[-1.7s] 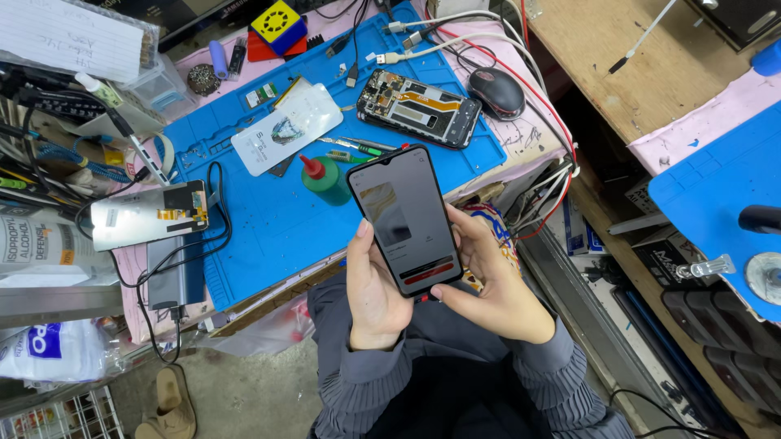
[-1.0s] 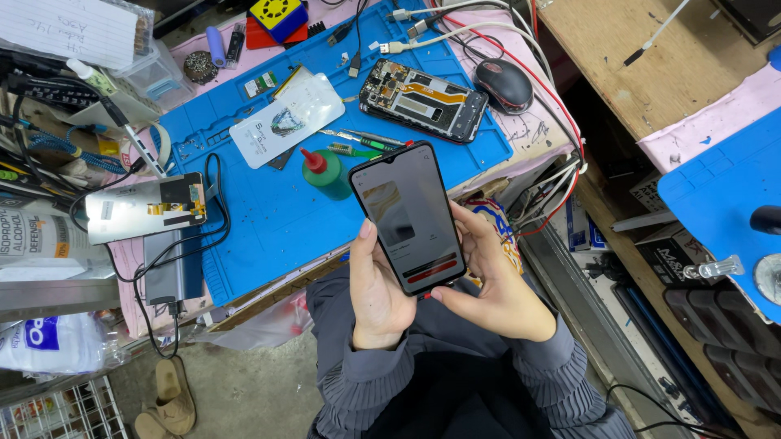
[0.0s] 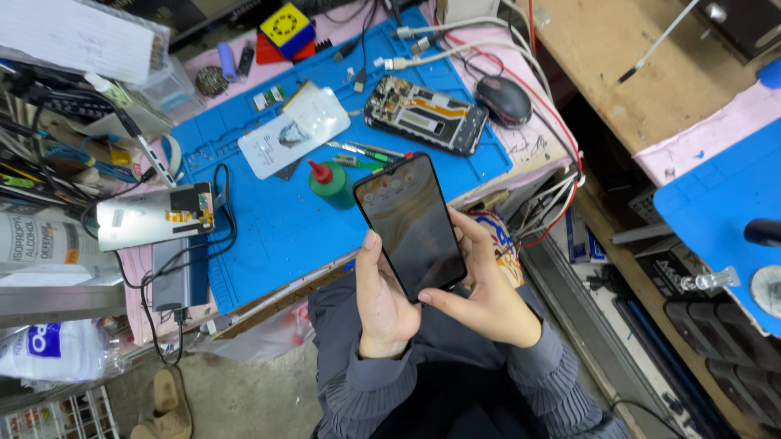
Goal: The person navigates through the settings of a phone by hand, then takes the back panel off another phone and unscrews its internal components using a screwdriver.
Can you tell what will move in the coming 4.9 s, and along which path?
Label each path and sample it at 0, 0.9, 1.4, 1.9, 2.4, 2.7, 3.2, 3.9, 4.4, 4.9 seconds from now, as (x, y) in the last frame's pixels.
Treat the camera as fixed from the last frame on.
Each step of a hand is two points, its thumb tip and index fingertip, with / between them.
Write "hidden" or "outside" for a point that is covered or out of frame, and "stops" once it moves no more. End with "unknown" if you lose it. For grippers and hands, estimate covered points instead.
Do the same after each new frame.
black smartphone with exposed battery: (410, 227) (426, 237) (429, 238) (428, 237) (432, 236) (444, 248) (446, 248) (454, 253) (443, 248) (428, 240)
left hand: (370, 235)/(399, 209) (385, 235)/(419, 216) (387, 233)/(427, 218) (387, 232)/(427, 217) (391, 230)/(427, 209) (403, 243)/(434, 221) (405, 243)/(435, 223) (424, 252)/(443, 238) (405, 243)/(432, 228) (388, 236)/(420, 221)
right hand: (424, 300)/(452, 210) (441, 277)/(457, 221) (444, 272)/(455, 227) (444, 272)/(459, 224) (452, 268)/(474, 214) (458, 267)/(485, 212) (468, 267)/(477, 230) (465, 260)/(496, 203) (459, 263)/(463, 234) (450, 268)/(452, 248)

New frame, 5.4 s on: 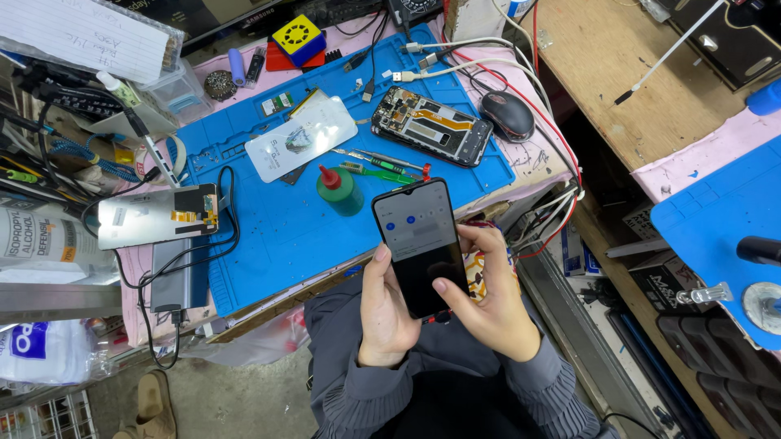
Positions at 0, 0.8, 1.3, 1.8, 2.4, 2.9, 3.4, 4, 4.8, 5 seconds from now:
black smartphone with exposed battery: (421, 248) (450, 263) (450, 264) (451, 266) (427, 256) (428, 258) (419, 259) (418, 307) (384, 286) (374, 282)
left hand: (380, 248)/(416, 228) (412, 264)/(441, 247) (412, 263)/(440, 246) (413, 265)/(441, 248) (388, 253)/(427, 232) (388, 255)/(420, 236) (379, 263)/(404, 240) (388, 287)/(414, 233) (391, 306)/(384, 257) (381, 294)/(376, 250)
right hand: (438, 282)/(459, 228) (471, 249)/(488, 228) (469, 250)/(488, 227) (454, 263)/(492, 228) (447, 314)/(457, 227) (468, 275)/(472, 226) (435, 301)/(441, 255) (465, 300)/(459, 283) (422, 366)/(406, 325) outside

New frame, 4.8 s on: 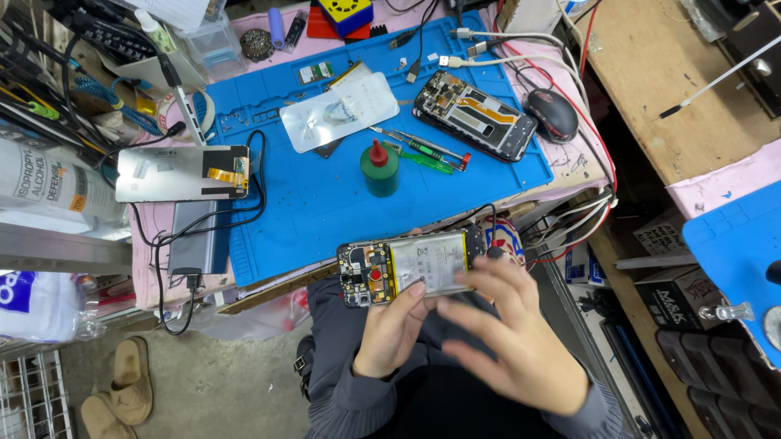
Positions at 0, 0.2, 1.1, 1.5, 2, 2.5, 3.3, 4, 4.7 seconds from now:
black smartphone with exposed battery: (412, 266) (401, 261) (360, 239) (361, 240) (348, 244) (382, 230) (471, 176) (388, 217) (454, 271)
green bottle with red nozzle: (379, 169) (379, 169) (380, 160) (338, 49) (251, 51) (261, 63) stops
black cable with red connector: (491, 207) (491, 207) (491, 207) (491, 207) (491, 207) (491, 207) (491, 207) (491, 207) (504, 244)
left hand: (420, 287)/(415, 238) (409, 274)/(406, 230) (378, 258)/(371, 223) (379, 260)/(368, 219) (366, 264)/(342, 213) (400, 271)/(375, 198) (324, 261)/(326, 231) (316, 252)/(301, 221) (432, 304)/(446, 234)
right hand: (452, 350)/(445, 306) outside (383, 186)/(382, 130) (342, 76)/(353, 12) (252, 80)/(248, 5) (417, 272)/(388, 222) (505, 228)/(476, 173) (412, 252)/(389, 212) (477, 323)/(459, 255)

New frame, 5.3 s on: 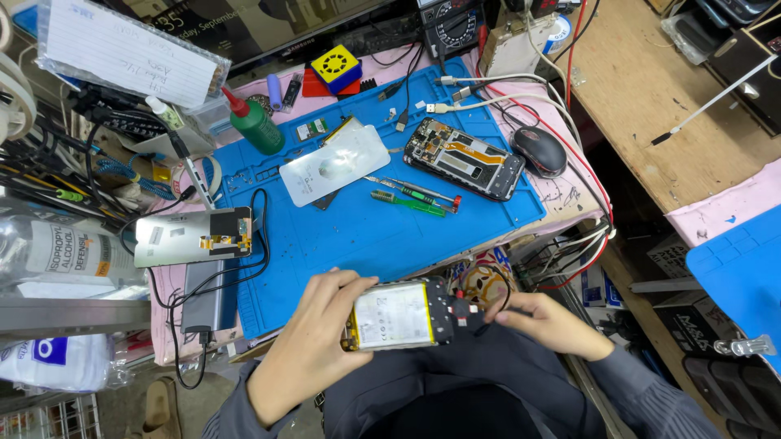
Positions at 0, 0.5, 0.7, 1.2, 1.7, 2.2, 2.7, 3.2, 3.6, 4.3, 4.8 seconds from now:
black smartphone with exposed battery: (388, 317) (400, 255) (399, 245) (397, 243) (390, 244) (387, 247) (382, 244) stops
black cable with red connector: (502, 299) (508, 151) (499, 130) (490, 135) (488, 141) stops
left hand: (365, 353)/(371, 281) (391, 290)/(382, 231) (400, 282)/(382, 221) (392, 285)/(376, 212) (386, 283)/(372, 217) (385, 284)/(373, 216) (374, 283)/(356, 212) (371, 281)/(357, 227) (402, 293)/(373, 250) (377, 295)/(348, 263) (271, 268)/(264, 251)
right hand: (500, 319)/(489, 319) (556, 168)/(555, 156) (531, 138)/(528, 130) (520, 163)/(520, 130) (440, 210)/(430, 189) (407, 194)/(405, 178) (419, 267)/(389, 219) (413, 279)/(390, 225) (404, 283)/(396, 230) (423, 210)/(415, 188) (417, 183)/(421, 172)

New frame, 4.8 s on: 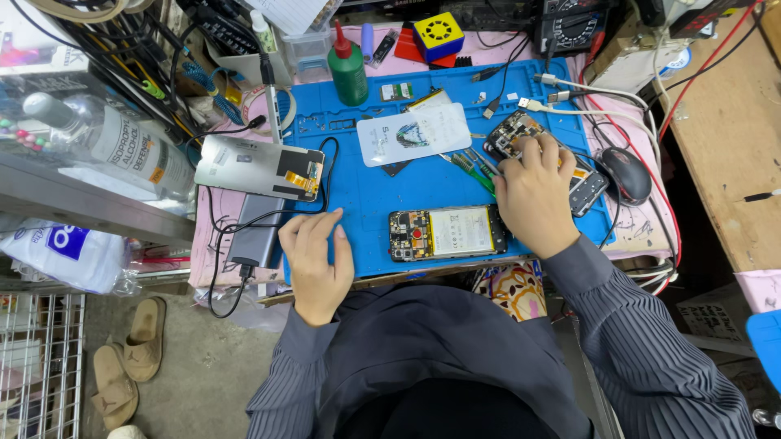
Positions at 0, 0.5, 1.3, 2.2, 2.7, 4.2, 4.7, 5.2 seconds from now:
gray screwdriver with red cap: (484, 161) (494, 148) (486, 177) (518, 255) (523, 273) (488, 297) (487, 298) (503, 286)
left hand: (340, 229)/(339, 210) (356, 240)/(356, 227) (362, 225)/(362, 213) (371, 221)/(367, 214) (397, 255)/(396, 249) (438, 320)/(433, 312) (448, 326)/(441, 319) (442, 303)/(442, 294)
right hand: (496, 179)/(504, 169) (504, 164)/(509, 160) (525, 174)/(487, 165) (526, 251)/(511, 234) (523, 271)/(514, 253) (488, 297)/(481, 269) (487, 296)/(475, 267) (504, 285)/(498, 256)

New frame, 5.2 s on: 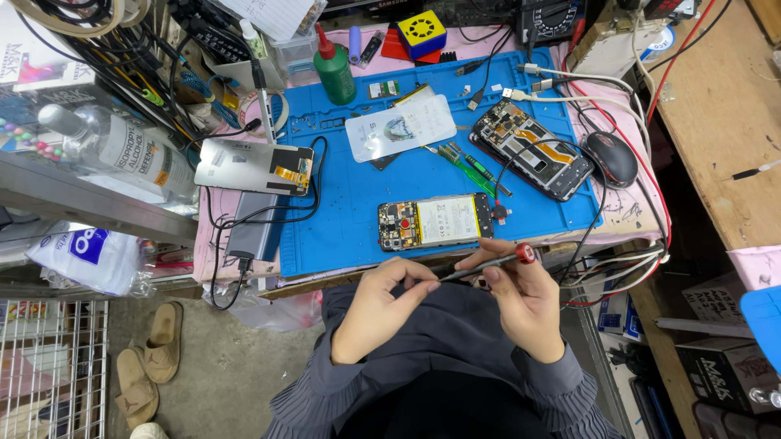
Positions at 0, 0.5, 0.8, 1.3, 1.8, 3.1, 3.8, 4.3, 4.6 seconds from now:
gray screwdriver with red cap: (483, 266) (493, 263) (489, 266) (481, 267) (485, 252) (580, 191) (573, 193) stops
white printed screen protector card: (402, 128) (402, 128) (402, 128) (402, 128) (402, 128) (404, 119) (381, 86) stops
small black motherboard cover: (383, 162) (383, 162) (383, 162) (383, 162) (383, 162) (383, 162) (383, 162) (386, 133) (384, 134)
left hand: (433, 288)/(432, 280) (421, 279)/(400, 254) (416, 277)/(395, 256) (420, 280)/(390, 262) (413, 273)/(400, 256) (400, 152)/(386, 97) (381, 121)/(366, 120) (390, 150)/(370, 124) (387, 154)/(363, 129)
right hand: (491, 267)/(484, 240) (505, 262)/(502, 234) (499, 266)/(496, 237) (480, 273)/(490, 237) (489, 254)/(532, 226) (586, 191)/(626, 189) (577, 192)/(616, 191) stops

